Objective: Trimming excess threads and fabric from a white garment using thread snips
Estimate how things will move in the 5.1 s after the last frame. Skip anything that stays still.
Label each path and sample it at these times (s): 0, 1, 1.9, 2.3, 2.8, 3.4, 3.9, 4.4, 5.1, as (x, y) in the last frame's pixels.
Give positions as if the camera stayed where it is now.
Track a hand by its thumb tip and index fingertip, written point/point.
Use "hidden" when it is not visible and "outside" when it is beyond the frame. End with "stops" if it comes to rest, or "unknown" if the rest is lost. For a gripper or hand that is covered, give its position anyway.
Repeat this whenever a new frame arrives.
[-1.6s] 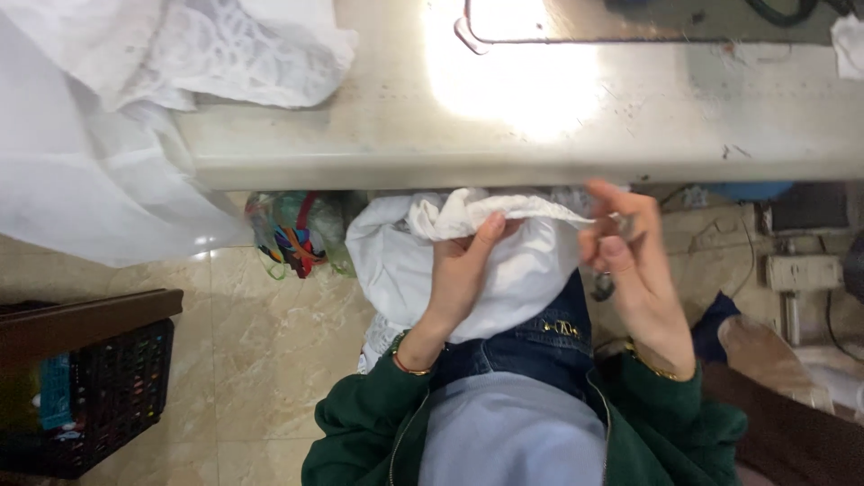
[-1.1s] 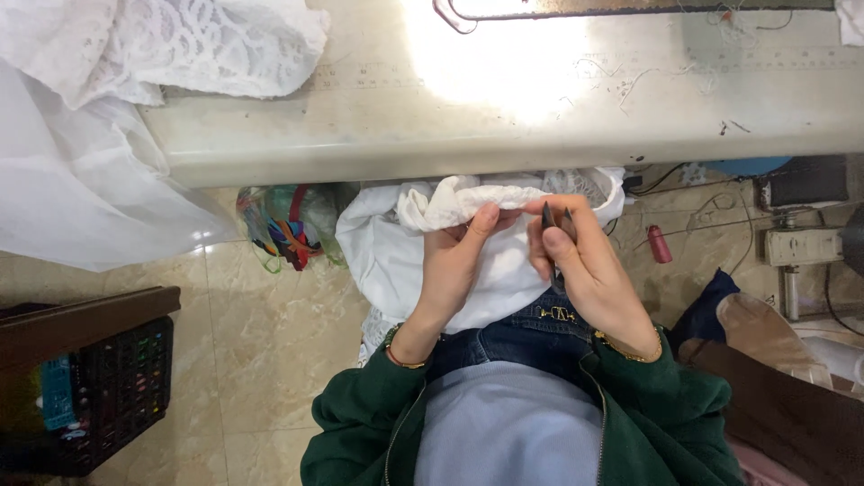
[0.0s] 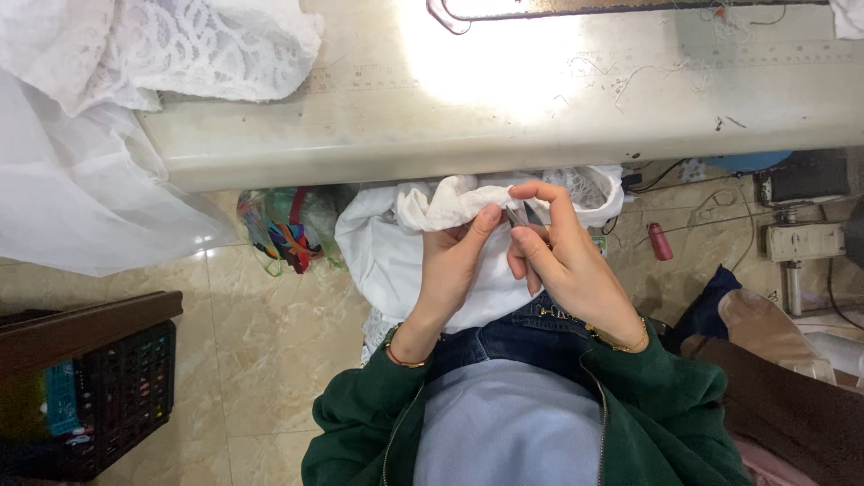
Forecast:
metal thread snips: (529, 225) (528, 225) (561, 234) (566, 231) (574, 228) (583, 223) (551, 215) (556, 220) (571, 227)
left hand: (497, 207)/(498, 190) (502, 210)/(501, 194) (505, 216)/(506, 199) (504, 210)/(510, 198) (505, 212)/(512, 210) (497, 205)/(506, 208) (505, 203)/(511, 205) (521, 224)/(525, 211) (513, 225)/(486, 228)
right hand: (522, 229)/(512, 197) (521, 227)/(510, 196) (514, 218)/(518, 193) (526, 206)/(536, 213) (506, 226)/(520, 231) (544, 214)/(575, 193) (526, 224)/(549, 208) (522, 220)/(526, 199) (527, 210)/(529, 218)

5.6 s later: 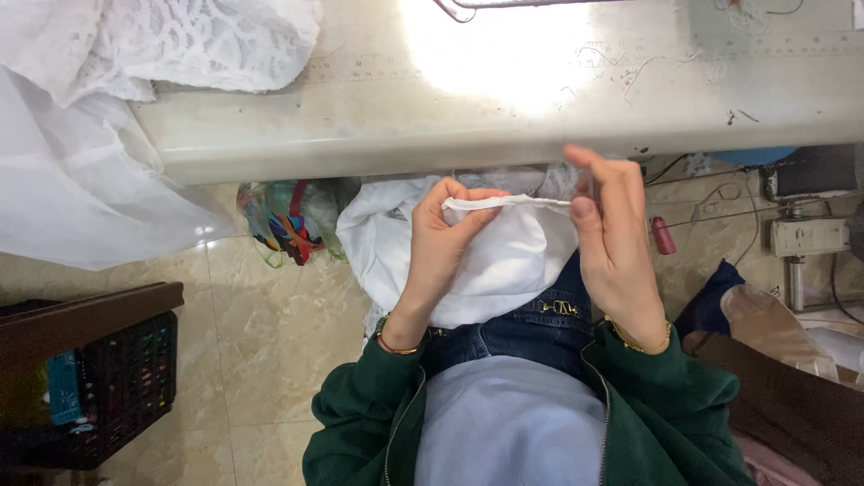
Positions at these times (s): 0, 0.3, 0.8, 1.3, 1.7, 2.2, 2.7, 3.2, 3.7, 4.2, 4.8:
metal thread snips: (583, 196) (539, 222) (527, 218) (527, 220) (526, 220) (527, 218) (559, 208) (561, 224) (591, 204) (586, 207) (559, 218)
left hand: (505, 207)/(468, 215) (493, 194)/(495, 185) (508, 212)/(506, 199) (501, 205)/(502, 195) (500, 203)/(501, 193) (499, 202)/(499, 194) (501, 203)/(499, 194) (514, 219)/(518, 201) (519, 223)/(520, 211) (518, 217)/(520, 215) (512, 210)/(516, 204)
right hand: (581, 196)/(572, 149) (536, 222)/(521, 187) (524, 221)/(514, 198) (522, 227)/(511, 198) (520, 228)/(509, 198) (520, 227)/(510, 197) (535, 203)/(534, 172) (521, 205)/(531, 212) (564, 184)/(574, 193) (561, 181)/(570, 190) (540, 235)/(564, 212)

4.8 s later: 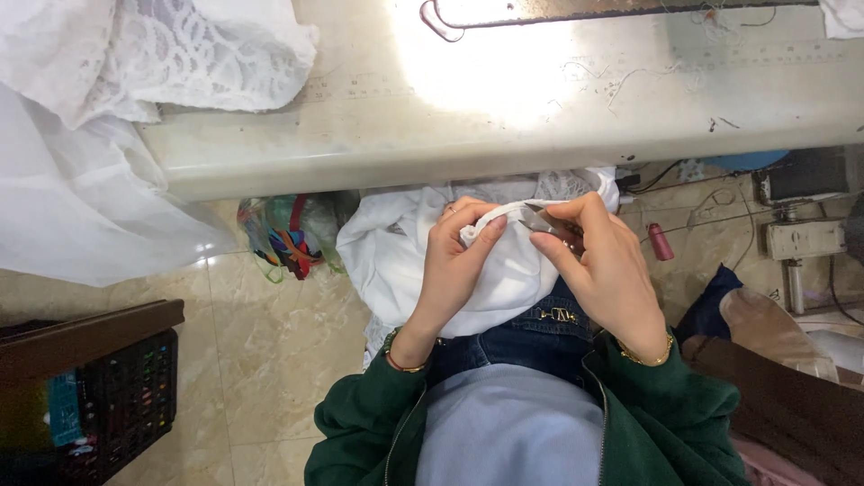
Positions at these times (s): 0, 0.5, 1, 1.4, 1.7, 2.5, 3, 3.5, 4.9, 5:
metal thread snips: (551, 225) (553, 227) (558, 232) (570, 229) (571, 223) (565, 215) (568, 230) hidden (582, 218) (582, 218)
left hand: (505, 218)/(509, 213) (508, 220)/(513, 213) (503, 241)/(498, 226) (485, 221)/(467, 219) (478, 218)/(482, 216) (476, 219)/(487, 218) (482, 219)/(477, 212) (507, 225)/(511, 267) (478, 210)/(482, 203) (486, 218)/(486, 199)
right hand: (533, 242)/(555, 220) (531, 232)/(549, 222) (520, 241)/(526, 226) (518, 225)/(534, 207) (525, 204)/(530, 213) (524, 202)/(531, 208) (522, 221)/(521, 212) (514, 247)/(517, 256) (530, 203)/(536, 205) (531, 200)/(537, 203)

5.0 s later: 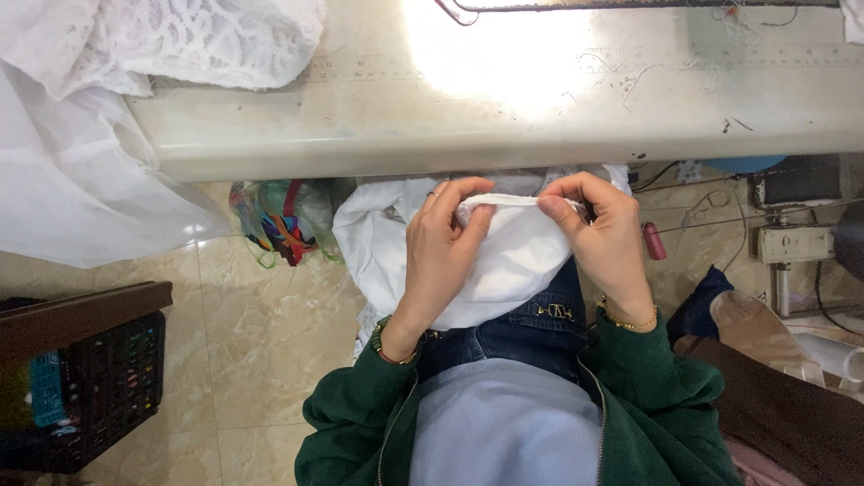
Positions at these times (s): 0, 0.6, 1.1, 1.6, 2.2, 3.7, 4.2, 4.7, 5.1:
metal thread snips: (587, 213) (585, 209) (636, 221) (567, 255) (515, 230) (516, 220) (517, 220) (526, 217) (519, 214)
left hand: (490, 210)/(491, 190) (489, 208)/(490, 200) (490, 205)/(490, 198) (492, 212)/(491, 208) (487, 211)/(488, 208) (490, 215)/(492, 207) stops
right hand: (536, 193)/(542, 196) (541, 191)/(546, 195) (661, 231)/(614, 170) (565, 257)/(524, 233) (511, 241)/(491, 199) (513, 230)/(496, 199) (515, 227)/(502, 207) (517, 220)/(517, 205) (507, 220)/(507, 201)

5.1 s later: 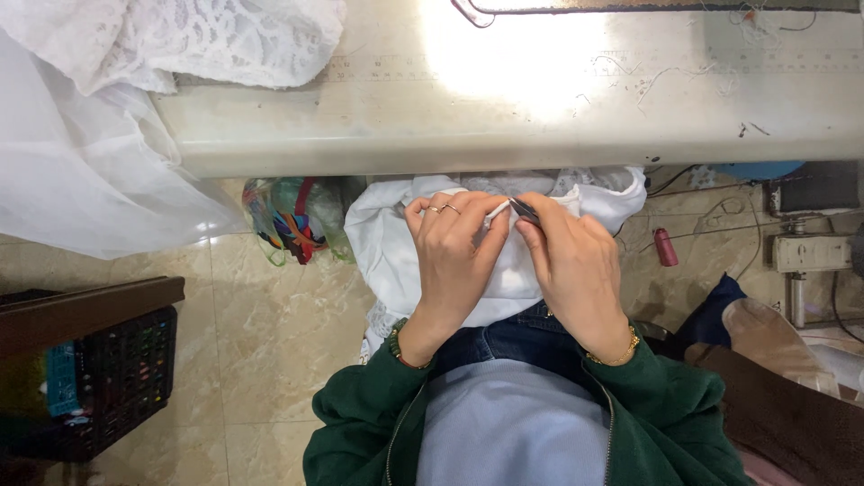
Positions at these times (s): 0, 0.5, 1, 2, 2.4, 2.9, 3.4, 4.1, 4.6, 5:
metal thread snips: (529, 215) (530, 222) (528, 222) (527, 223) (545, 222) (565, 220) (568, 236) (577, 230) (562, 224) (536, 232)
left hand: (505, 208)/(507, 209) (500, 208)/(504, 204) (499, 210)/(507, 203) (503, 214)/(506, 214) (503, 217)/(508, 213) (506, 213)/(511, 206) (506, 226)/(507, 207) (504, 217)/(510, 223) (494, 208)/(504, 227) (496, 206)/(501, 234)
right hand: (518, 221)/(518, 202) (516, 228)/(515, 194) (515, 229)/(514, 195) (515, 224)/(515, 189) (536, 227)/(522, 193) (548, 220)/(566, 178) (526, 215)/(526, 211) (542, 199)/(542, 223) (556, 225)/(548, 195) (534, 236)/(522, 210)

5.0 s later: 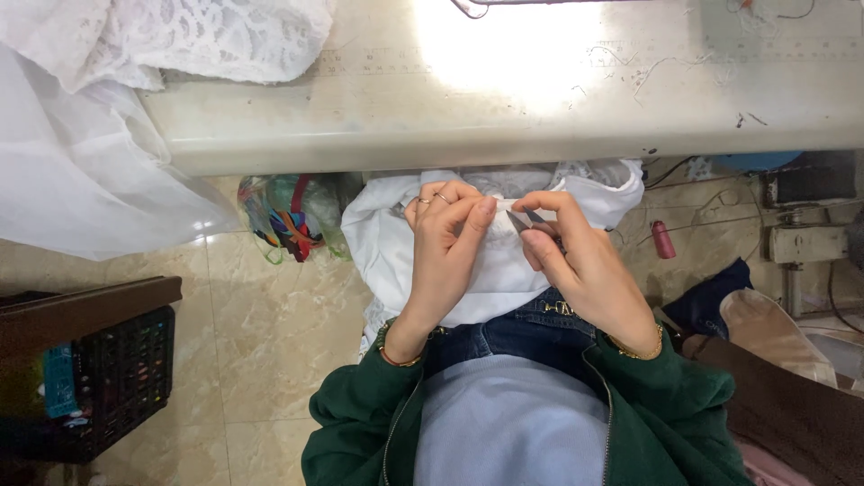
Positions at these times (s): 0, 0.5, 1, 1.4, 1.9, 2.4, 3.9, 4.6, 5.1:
metal thread snips: (533, 227) (535, 223) (544, 219) (546, 223) (544, 231) (532, 250) (556, 246) (587, 242) hidden
left hand: (493, 200)/(498, 229) (493, 199)/(495, 233) (513, 220)/(499, 188) (519, 227)/(509, 223) (503, 208)/(502, 211) (488, 200)/(491, 216) (518, 225)/(514, 235) (521, 224)/(515, 231) (524, 226)/(523, 226)
right hand: (531, 231)/(519, 204) (532, 229)/(518, 203) (542, 219)/(524, 197) (546, 223)/(543, 211) (534, 236)/(533, 207) (521, 267)/(523, 243) (520, 251)/(518, 206) (555, 219)/(560, 228) (574, 209)/(578, 221)

